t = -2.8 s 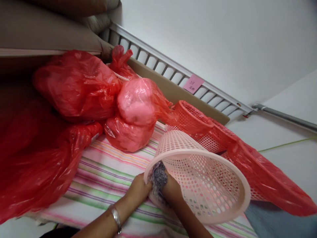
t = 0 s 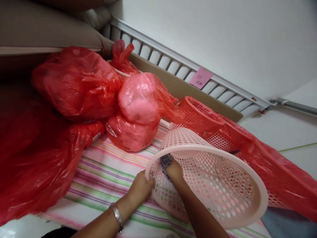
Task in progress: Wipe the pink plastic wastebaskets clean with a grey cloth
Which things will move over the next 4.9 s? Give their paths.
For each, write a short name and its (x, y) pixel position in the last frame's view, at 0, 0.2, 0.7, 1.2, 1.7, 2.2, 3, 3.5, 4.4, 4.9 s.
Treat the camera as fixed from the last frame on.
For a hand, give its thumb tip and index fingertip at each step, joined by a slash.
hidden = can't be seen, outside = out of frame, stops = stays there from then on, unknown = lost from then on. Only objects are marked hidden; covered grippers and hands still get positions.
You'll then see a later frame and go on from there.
light pink perforated plastic wastebasket: (204, 178) (205, 178) (208, 180) (210, 181) (210, 181) (207, 181) (207, 181) (205, 181) (208, 180) (208, 182)
grey cloth: (165, 163) (166, 161) (167, 165) (168, 166) (167, 169) (164, 173) (167, 166) (163, 180) (168, 166) (167, 174)
right hand: (163, 157)/(165, 155) (164, 157)/(167, 154) (165, 158)/(167, 156) (164, 159)/(167, 157) (164, 165)/(166, 160) (162, 168)/(164, 162) (165, 160)/(168, 157) (160, 179)/(162, 170) (167, 155)/(169, 155) (165, 170)/(167, 166)

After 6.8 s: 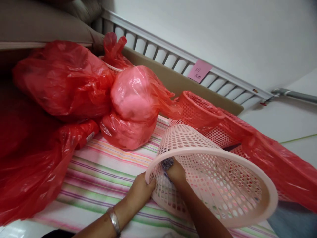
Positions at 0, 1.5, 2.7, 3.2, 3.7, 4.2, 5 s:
right hand: (163, 159)/(166, 155) (164, 155)/(166, 153) (161, 168)/(164, 164) (162, 158)/(164, 156) (164, 158)/(166, 156) stops

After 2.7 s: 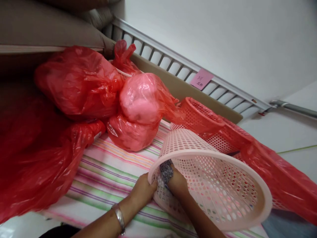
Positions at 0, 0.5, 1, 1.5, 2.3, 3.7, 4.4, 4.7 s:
grey cloth: (166, 173) (168, 166) (168, 166) (167, 169) (167, 165) (166, 172) (169, 173) (169, 172)
right hand: (163, 170)/(166, 167) (164, 161)/(166, 159) (166, 161)/(167, 159) (167, 158)/(168, 156) (166, 159)/(169, 157) (164, 167)/(167, 164) stops

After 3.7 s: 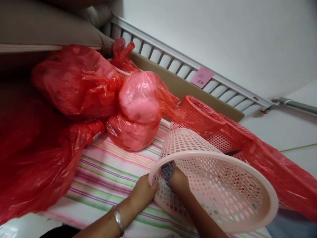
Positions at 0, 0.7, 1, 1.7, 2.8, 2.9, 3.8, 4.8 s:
light pink perforated plastic wastebasket: (210, 182) (214, 182) (214, 182) (211, 182) (209, 183) (209, 182) (211, 182) (218, 187)
grey cloth: (167, 171) (169, 172) (170, 172) (168, 170) (166, 184) (166, 181) (170, 167) hidden
left hand: (158, 181)/(162, 181) (160, 181)/(162, 182) (160, 181)/(162, 182) (159, 182)/(162, 183) (159, 184)/(163, 180) (158, 184)/(163, 180) (158, 185)/(162, 182) (159, 191)/(164, 189)
right hand: (165, 167)/(168, 163) (165, 166)/(168, 164) (165, 165)/(168, 163) (166, 166)/(167, 161) (165, 186)/(166, 181) (165, 182)/(167, 176) (168, 156)/(170, 151) (170, 167)/(169, 165)

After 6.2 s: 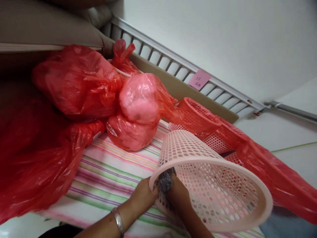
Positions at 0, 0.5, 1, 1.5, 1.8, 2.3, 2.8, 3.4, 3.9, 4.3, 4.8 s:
left hand: (157, 187)/(164, 184) (157, 187)/(163, 185) (158, 187)/(164, 184) (156, 190)/(162, 189) (156, 189)/(162, 190) (157, 189)/(163, 187) stops
right hand: (165, 179)/(166, 175) (166, 161)/(167, 159) (168, 156)/(169, 153) (168, 171)/(168, 167) (167, 169)/(167, 167) (168, 163)/(167, 160) (167, 159)/(169, 156) (166, 184)/(166, 179) (167, 157)/(167, 155) (169, 159)/(169, 156) (166, 179)/(167, 174)

